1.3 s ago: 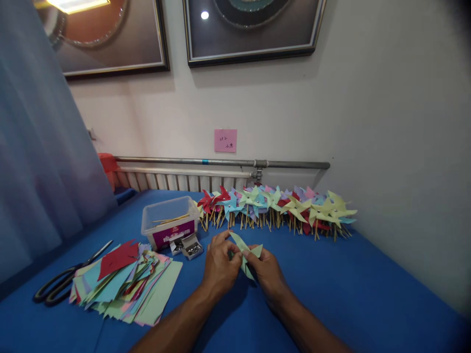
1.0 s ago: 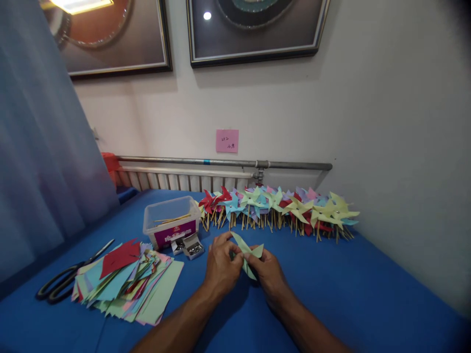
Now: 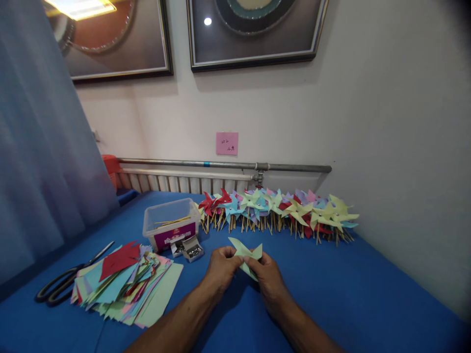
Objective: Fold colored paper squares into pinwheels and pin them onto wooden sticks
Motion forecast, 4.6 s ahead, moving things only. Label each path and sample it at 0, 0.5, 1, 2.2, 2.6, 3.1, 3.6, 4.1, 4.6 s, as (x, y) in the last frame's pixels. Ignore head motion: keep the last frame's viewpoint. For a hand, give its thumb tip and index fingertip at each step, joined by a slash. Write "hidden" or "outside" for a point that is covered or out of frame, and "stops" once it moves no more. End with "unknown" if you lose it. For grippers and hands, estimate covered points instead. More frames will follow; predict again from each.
left hand: (247, 256)/(239, 261) (245, 253)/(238, 258) (243, 251)/(241, 256) (198, 252)/(199, 254) (194, 246)/(195, 247) (199, 243)/(197, 245) (222, 263)/(222, 267) (218, 269)/(224, 273) (221, 264)/(223, 268)
right hand: (243, 254)/(244, 251) (244, 253)/(244, 250) (250, 250)/(252, 250) stops

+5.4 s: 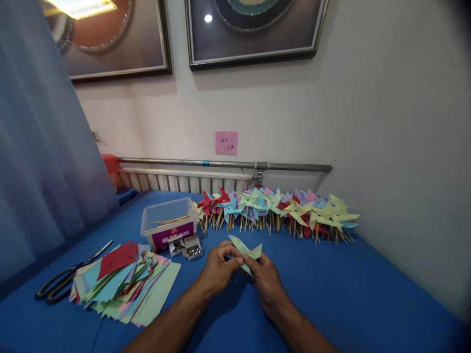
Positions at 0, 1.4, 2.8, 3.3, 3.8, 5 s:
left hand: (240, 258)/(241, 261) (236, 257)/(237, 262) (238, 257)/(235, 257) (230, 247)/(231, 249) (177, 214)/(174, 217) (233, 259)/(236, 264)

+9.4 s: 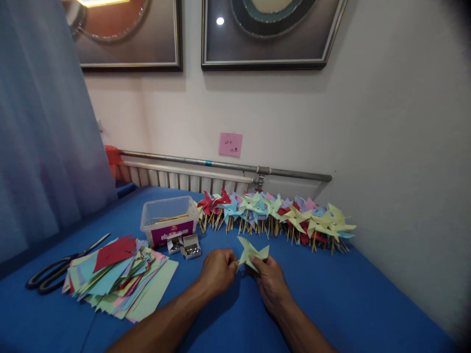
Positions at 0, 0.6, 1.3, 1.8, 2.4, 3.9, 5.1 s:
light green paper pinwheel: (251, 254) (251, 253) (261, 246) (256, 240) (255, 239) (252, 235) (251, 232)
thin wooden stick: (239, 264) (240, 264) (243, 263) (244, 257) (243, 255) (240, 254) (239, 250)
right hand: (248, 253)/(250, 250) (249, 253)/(250, 249) (258, 246)/(261, 246) (259, 244)/(259, 245) (276, 237)/(273, 235) (276, 238)/(272, 231) (273, 240)/(275, 226)

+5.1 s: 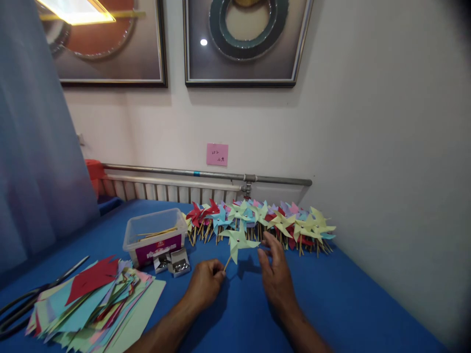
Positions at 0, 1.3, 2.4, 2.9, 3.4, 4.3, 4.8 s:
light green paper pinwheel: (239, 241) (234, 234) stops
small metal thumbtack: (239, 241) (234, 234) stops
left hand: (221, 272)/(224, 277) (221, 267)/(223, 272) (222, 267)/(224, 272) (222, 265)/(223, 272) (222, 267)/(224, 272) (222, 266)/(224, 272) (233, 268)/(228, 275)
right hand: (260, 248)/(261, 234) (247, 255)/(241, 253) (253, 252)/(247, 249) (263, 245)/(255, 258) (261, 246)/(254, 257) (244, 257)/(242, 273) (230, 268)/(230, 273)

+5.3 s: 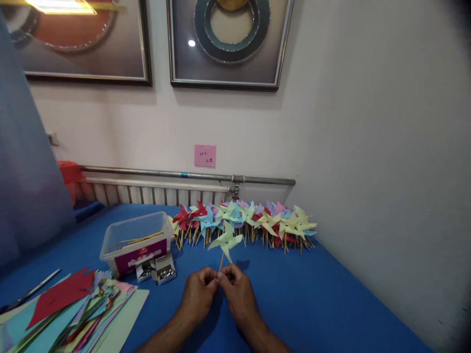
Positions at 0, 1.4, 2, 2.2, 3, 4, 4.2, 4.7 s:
light green paper pinwheel: (227, 240) (252, 216) stops
thin wooden stick: (222, 262) (254, 232) hidden hidden hidden hidden hidden hidden
small metal thumbtack: (227, 241) (252, 217) hidden hidden hidden hidden hidden hidden
red paper square: (63, 296) (63, 296) (63, 296) (63, 296) (63, 296) (72, 287) (98, 281) (215, 271)
left hand: (220, 277)/(218, 284) (222, 294)/(225, 297) (217, 285)/(220, 291) (212, 286)/(213, 290) (202, 335)/(205, 332) (60, 303)/(72, 303) (88, 291)/(96, 285) (207, 257)/(203, 262)
right hand: (220, 273)/(219, 279) (254, 237)/(252, 240) (223, 260)/(226, 274) (203, 290)/(206, 308) (212, 274)/(219, 292) (208, 277)/(218, 295) (207, 276)/(216, 293) (236, 250)/(211, 255)

